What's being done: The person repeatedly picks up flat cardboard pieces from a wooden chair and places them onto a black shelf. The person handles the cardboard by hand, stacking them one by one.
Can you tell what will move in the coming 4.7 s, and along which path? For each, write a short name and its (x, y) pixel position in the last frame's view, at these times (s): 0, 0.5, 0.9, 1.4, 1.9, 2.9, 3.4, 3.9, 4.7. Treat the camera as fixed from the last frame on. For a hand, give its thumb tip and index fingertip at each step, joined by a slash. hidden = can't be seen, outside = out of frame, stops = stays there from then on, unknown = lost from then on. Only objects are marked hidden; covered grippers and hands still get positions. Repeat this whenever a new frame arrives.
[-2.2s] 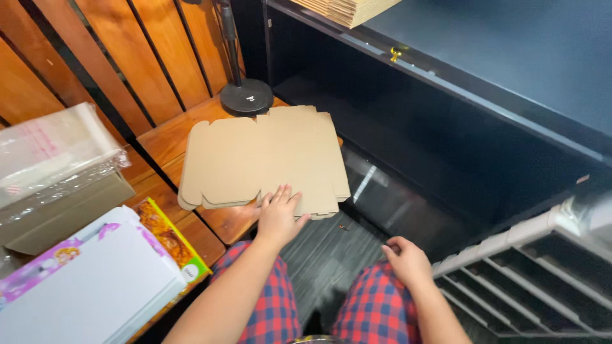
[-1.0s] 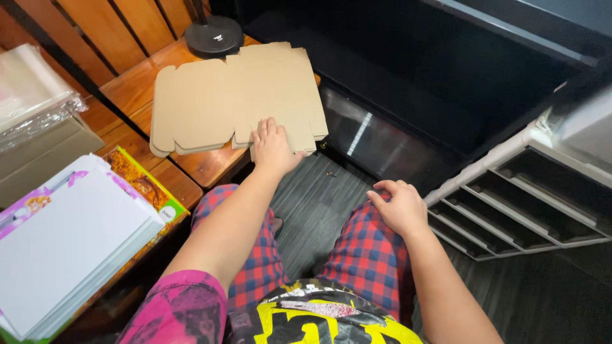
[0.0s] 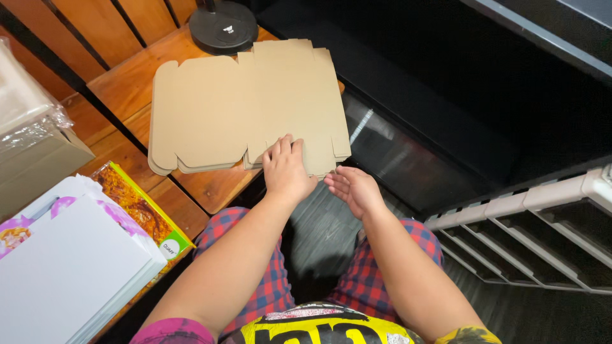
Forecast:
flat brown cardboard box blank: (249, 107) (249, 107) (250, 105) (253, 105) (276, 115) (257, 135) (257, 129) (255, 132) (330, 30)
left hand: (315, 179)/(300, 142) (317, 179)/(304, 143) (320, 175)/(303, 141) (312, 164)/(320, 137) (273, 166)/(278, 157) (211, 171)/(205, 169) (198, 165)/(176, 167) (197, 170)/(184, 170) (206, 117)/(185, 118)
right hand: (337, 166)/(335, 169) (344, 166)/(340, 167) (346, 158)/(336, 158) (353, 156)/(337, 155) (343, 157)/(329, 155) (300, 126)/(303, 124) (283, 152)/(286, 151) (327, 148)/(337, 142) (464, 118)/(472, 106)

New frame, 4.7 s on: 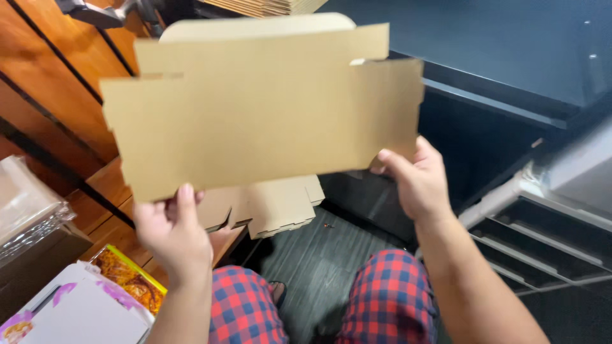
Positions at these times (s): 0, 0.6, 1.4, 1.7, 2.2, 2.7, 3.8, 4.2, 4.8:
flat brown cardboard box blank: (263, 115) (458, 3) (453, 34) (447, 35) (446, 37) (451, 55) stops
left hand: (183, 189)/(167, 192) (336, 22)/(340, 10) (360, 46)/(360, 39) (363, 43)/(363, 42) (361, 43)/(363, 42) (350, 46)/(347, 26) (297, 229)/(292, 208) stops
right hand: (381, 154)/(386, 145) (538, 63)/(535, 50) (495, 78)/(510, 70) (493, 80)/(502, 82) (491, 81)/(499, 85) (524, 67)/(536, 54) (325, 201)/(321, 195) (322, 208)/(320, 195) (323, 207)/(322, 195)

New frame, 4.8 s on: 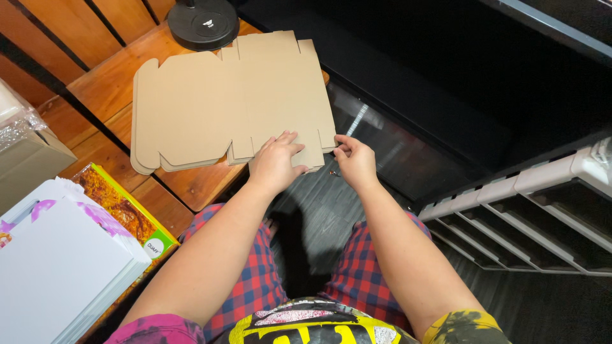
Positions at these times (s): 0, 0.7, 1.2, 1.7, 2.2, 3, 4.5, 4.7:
flat brown cardboard box blank: (233, 103) (233, 103) (233, 104) (239, 103) (234, 101) (239, 92) (257, 108) (258, 109)
left hand: (305, 171)/(303, 147) (305, 173)/(301, 145) (309, 162)/(308, 146) (303, 141)/(300, 140) (227, 139)/(213, 133) (217, 134)/(233, 141) (213, 137)/(167, 122) (218, 143)/(204, 124)
right hand: (336, 151)/(337, 137) (338, 150)/(337, 140) (337, 150)/(338, 140) (343, 142)/(345, 133) (296, 132)/(294, 125) (304, 126)/(306, 106) (320, 140)/(331, 131) (315, 148)/(323, 130)

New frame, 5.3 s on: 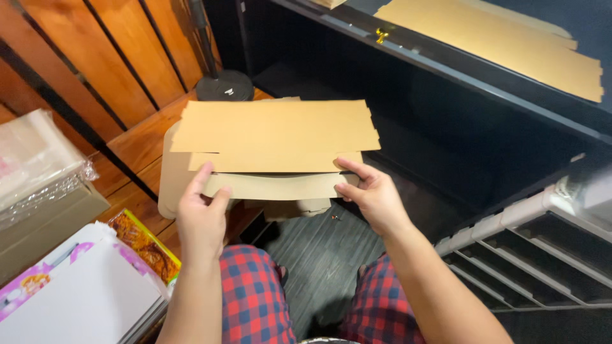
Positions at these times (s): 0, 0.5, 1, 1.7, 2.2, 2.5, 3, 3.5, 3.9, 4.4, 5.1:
flat brown cardboard box blank: (275, 143) (472, 8) outside (508, 24) (509, 24) (507, 24) (505, 28) (507, 25) (507, 27) (531, 73) (531, 73)
left hand: (226, 191)/(207, 167) (357, 92)/(346, 41) (435, 21)/outside (422, 34)/(423, 8) (407, 29)/(411, 22) (406, 31)/(410, 24) (407, 30)/(411, 25) (406, 29)/(411, 26) (408, 30)/(412, 30) (364, 54)/(362, 26) (306, 197)/(304, 181)
right hand: (332, 187)/(339, 157) (541, 86)/(559, 50) (573, 45)/(589, 20) (538, 64)/(546, 57) (544, 80)/(540, 69) (541, 81)/(539, 74) (543, 83)/(541, 76) (550, 84)/(542, 77) (553, 82)/(541, 81) (563, 84)/(560, 79) (346, 184)/(345, 179)

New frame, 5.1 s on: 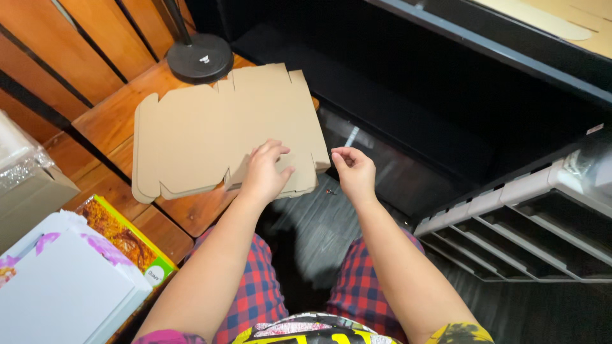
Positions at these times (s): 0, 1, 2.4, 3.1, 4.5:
flat brown cardboard box blank: (228, 132) (228, 132) (240, 125) (196, 144) (252, 146)
left hand: (291, 169)/(288, 152) (303, 196)/(301, 163) (250, 154)/(254, 143) (196, 200)/(185, 195) (208, 184)/(196, 179)
right hand: (334, 155)/(333, 149) (329, 168)/(330, 158) (330, 157)/(331, 149) (240, 150)/(247, 147) (316, 144)/(323, 144)

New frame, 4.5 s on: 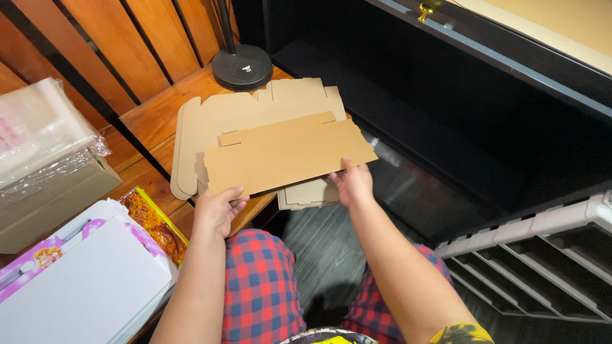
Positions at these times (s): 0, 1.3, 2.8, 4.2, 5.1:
flat brown cardboard box blank: (287, 155) (276, 141) outside (571, 12) (575, 17)
left hand: (242, 187)/(229, 182) (212, 193)/(194, 185) outside outside outside
right hand: (346, 159)/(351, 159) (352, 164)/(359, 151) outside outside outside

